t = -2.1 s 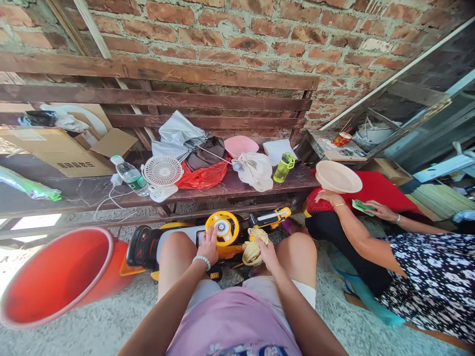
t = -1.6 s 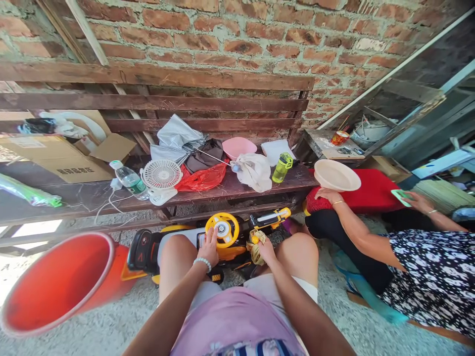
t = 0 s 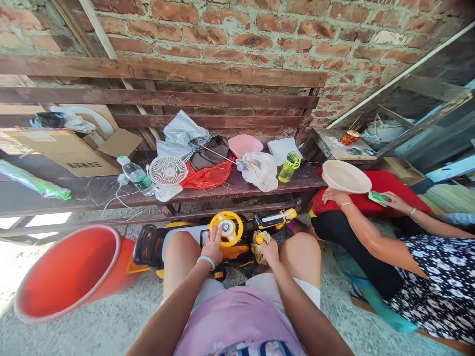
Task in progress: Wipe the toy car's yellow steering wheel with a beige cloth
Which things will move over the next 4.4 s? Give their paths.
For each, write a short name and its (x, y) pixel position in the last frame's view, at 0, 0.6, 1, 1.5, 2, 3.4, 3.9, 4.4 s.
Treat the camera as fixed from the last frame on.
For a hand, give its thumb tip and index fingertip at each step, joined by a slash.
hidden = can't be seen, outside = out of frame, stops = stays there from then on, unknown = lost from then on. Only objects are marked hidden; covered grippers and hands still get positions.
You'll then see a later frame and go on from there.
beige cloth: (260, 247) (260, 251) (258, 252) (262, 253) (261, 241) hidden (277, 228) (276, 228)

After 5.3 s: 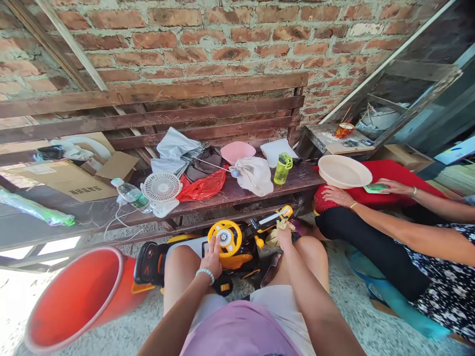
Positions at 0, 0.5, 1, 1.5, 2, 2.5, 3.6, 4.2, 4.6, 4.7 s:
beige cloth: (271, 233) (267, 233) (267, 232) (267, 235) (268, 236) (227, 237) (233, 234) (233, 259) (220, 232) (218, 233)

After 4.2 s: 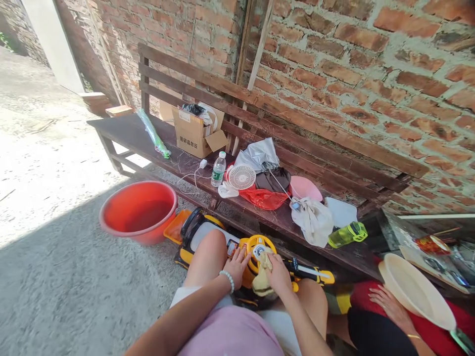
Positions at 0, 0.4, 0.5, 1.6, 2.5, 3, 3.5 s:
beige cloth: (263, 276) (261, 242) (260, 242) (269, 257) (263, 239) (258, 268) (263, 241)
right hand: (270, 267)/(264, 253) (260, 249)/(252, 242) (258, 252)/(250, 247) (271, 255)/(273, 240) (269, 251)/(261, 236) (260, 281)/(249, 273) (267, 255)/(258, 238)

